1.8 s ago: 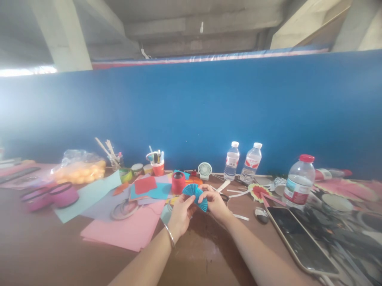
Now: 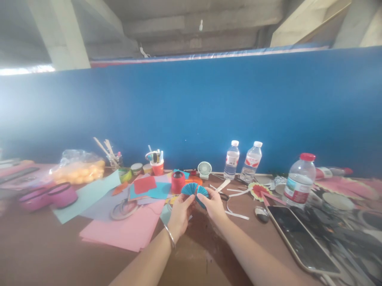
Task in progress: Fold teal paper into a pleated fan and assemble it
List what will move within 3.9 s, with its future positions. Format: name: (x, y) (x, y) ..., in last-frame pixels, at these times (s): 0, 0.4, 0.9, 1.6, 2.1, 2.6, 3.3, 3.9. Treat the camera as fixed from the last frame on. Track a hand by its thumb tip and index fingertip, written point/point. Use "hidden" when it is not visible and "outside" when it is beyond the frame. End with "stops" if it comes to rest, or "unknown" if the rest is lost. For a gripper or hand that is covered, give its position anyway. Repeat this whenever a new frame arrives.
pleated teal paper fan piece: (190, 189) (188, 187) (187, 187) (190, 187) (189, 201) (190, 204) (186, 198) (187, 204)
left hand: (193, 196)/(193, 196) (193, 195)/(192, 194) (191, 195)/(190, 193) (185, 192)/(185, 192) (188, 192)/(189, 187) (191, 194)/(192, 190) (187, 192)/(190, 192) (190, 200)/(191, 200)
right hand: (199, 195)/(198, 194) (200, 195)/(200, 195) (199, 194)/(199, 194) (203, 192)/(202, 192) (201, 196)/(201, 195) (197, 203)/(197, 202) (200, 197)/(202, 191) (203, 201)/(199, 192)

